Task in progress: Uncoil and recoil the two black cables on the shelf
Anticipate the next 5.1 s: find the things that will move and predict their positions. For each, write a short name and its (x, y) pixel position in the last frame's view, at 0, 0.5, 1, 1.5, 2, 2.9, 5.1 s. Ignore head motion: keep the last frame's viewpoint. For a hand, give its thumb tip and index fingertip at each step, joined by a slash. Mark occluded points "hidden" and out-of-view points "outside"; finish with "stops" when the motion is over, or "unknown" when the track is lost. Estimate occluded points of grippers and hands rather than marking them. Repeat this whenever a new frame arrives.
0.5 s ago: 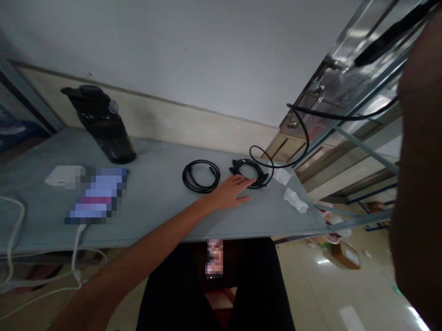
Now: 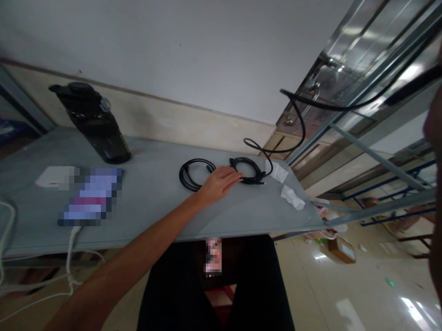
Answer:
black cable: (294, 129) (264, 148) (240, 160) (210, 163) (216, 167) (217, 158) (215, 158)
left hand: (240, 181)/(244, 178) (178, 130)/(189, 147) (176, 130)/(190, 149) (196, 136)/(199, 149) (208, 140)/(206, 153) (156, 131)/(177, 143) (203, 141)/(205, 148)

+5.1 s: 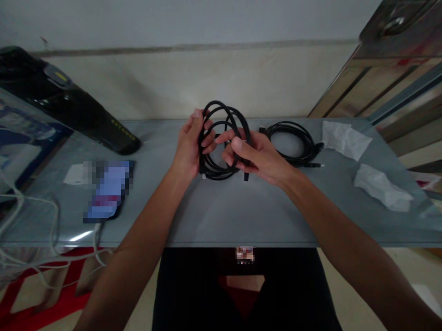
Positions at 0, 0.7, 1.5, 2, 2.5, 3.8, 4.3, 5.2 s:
black cable: (224, 133) (231, 138) (246, 127) (247, 127) (247, 122) (219, 145) (217, 147) (215, 144)
right hand: (230, 137)/(225, 147) (244, 124)/(237, 152) (280, 93)/(269, 125) (296, 93)/(277, 125) (286, 92)/(266, 128) (222, 166)/(227, 129) (222, 188)/(223, 134) (241, 157)/(227, 150)

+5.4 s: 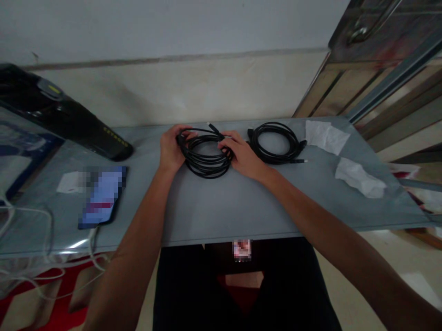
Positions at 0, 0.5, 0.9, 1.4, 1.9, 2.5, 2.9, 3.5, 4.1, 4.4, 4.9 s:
left hand: (200, 133)/(194, 131) (194, 137)/(194, 134) (190, 140)/(193, 136) (178, 120)/(186, 130) (195, 130)/(191, 131) (201, 135)/(198, 133) (208, 140)/(206, 131) (208, 137)/(202, 137) (206, 139)/(204, 140) (205, 132)/(203, 135) (199, 128)/(197, 129)
right hand: (230, 154)/(217, 151) (231, 154)/(217, 153) (228, 150)/(213, 142) (230, 144)/(217, 142) (224, 144)/(218, 144) (218, 152)/(213, 144) (217, 156)/(209, 142) (217, 153)/(211, 146) (217, 153)/(212, 148) (218, 150)/(214, 147) (223, 143)/(219, 139)

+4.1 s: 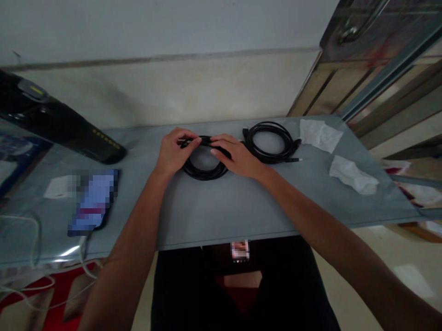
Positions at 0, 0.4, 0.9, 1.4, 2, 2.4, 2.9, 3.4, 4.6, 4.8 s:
black cable: (271, 142) (271, 142) (271, 142) (271, 145) (289, 148) (352, 105) hidden hidden (259, 300) (223, 284)
left hand: (200, 139)/(198, 140) (199, 132)/(198, 136) (192, 128)/(191, 129) (225, 183)/(229, 174) (224, 185)/(230, 174) (228, 187)/(230, 176) (257, 222)/(245, 183) (166, 215)/(162, 174) (179, 219)/(170, 207) (187, 226)/(185, 211)
right hand: (212, 153)/(207, 148) (212, 150)/(209, 147) (218, 144)/(214, 140) (262, 165)/(265, 153) (283, 153)/(282, 159) outside/(371, 58) unknown

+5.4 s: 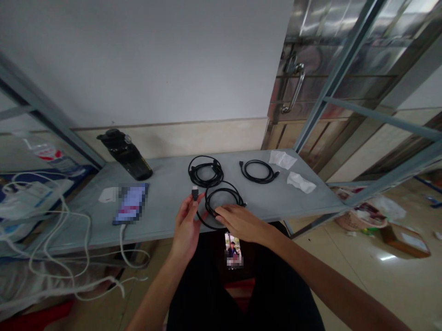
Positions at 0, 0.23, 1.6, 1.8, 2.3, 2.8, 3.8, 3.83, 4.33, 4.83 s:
black cable: (221, 206) (222, 202) (207, 168) (207, 167) (208, 173) (209, 173) (206, 173) (206, 173) (203, 170) (198, 167)
left hand: (200, 201)/(197, 196) (201, 201)/(198, 196) (190, 159)/(183, 158) (203, 165)/(189, 155) (203, 172)/(205, 164) (209, 172)/(211, 175) (218, 183)/(211, 178) (217, 182)/(211, 179) (213, 177)/(208, 174) (213, 173)/(211, 170)
right hand: (217, 218)/(216, 219) (215, 217)/(217, 215) (205, 184)/(209, 182) (204, 185)/(210, 182) (203, 186)/(211, 181) (208, 181)/(212, 174) (212, 178)/(217, 165) (212, 178)/(217, 165) (229, 175)/(231, 166) (243, 176)/(247, 178)

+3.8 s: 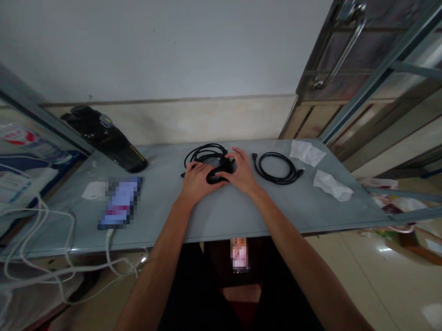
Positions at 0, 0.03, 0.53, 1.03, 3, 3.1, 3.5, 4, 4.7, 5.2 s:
black cable: (211, 167) (210, 167) (206, 164) (200, 160) stops
black cable: (277, 168) (277, 168) (277, 168) (276, 167) (277, 170) (263, 180) (243, 165) (241, 154) (238, 158) (249, 149)
left hand: (224, 181)/(216, 175) (224, 180)/(216, 175) (219, 174)/(213, 169) (219, 170)/(216, 165) (191, 168)/(191, 168) (214, 169)/(216, 169) (234, 155)/(237, 151) (234, 143)/(238, 142) (226, 143)/(232, 138) (224, 142)/(238, 138)
right hand: (217, 174)/(225, 158) (217, 174)/(225, 158) (239, 171)/(242, 160) (256, 173)/(261, 175) unknown

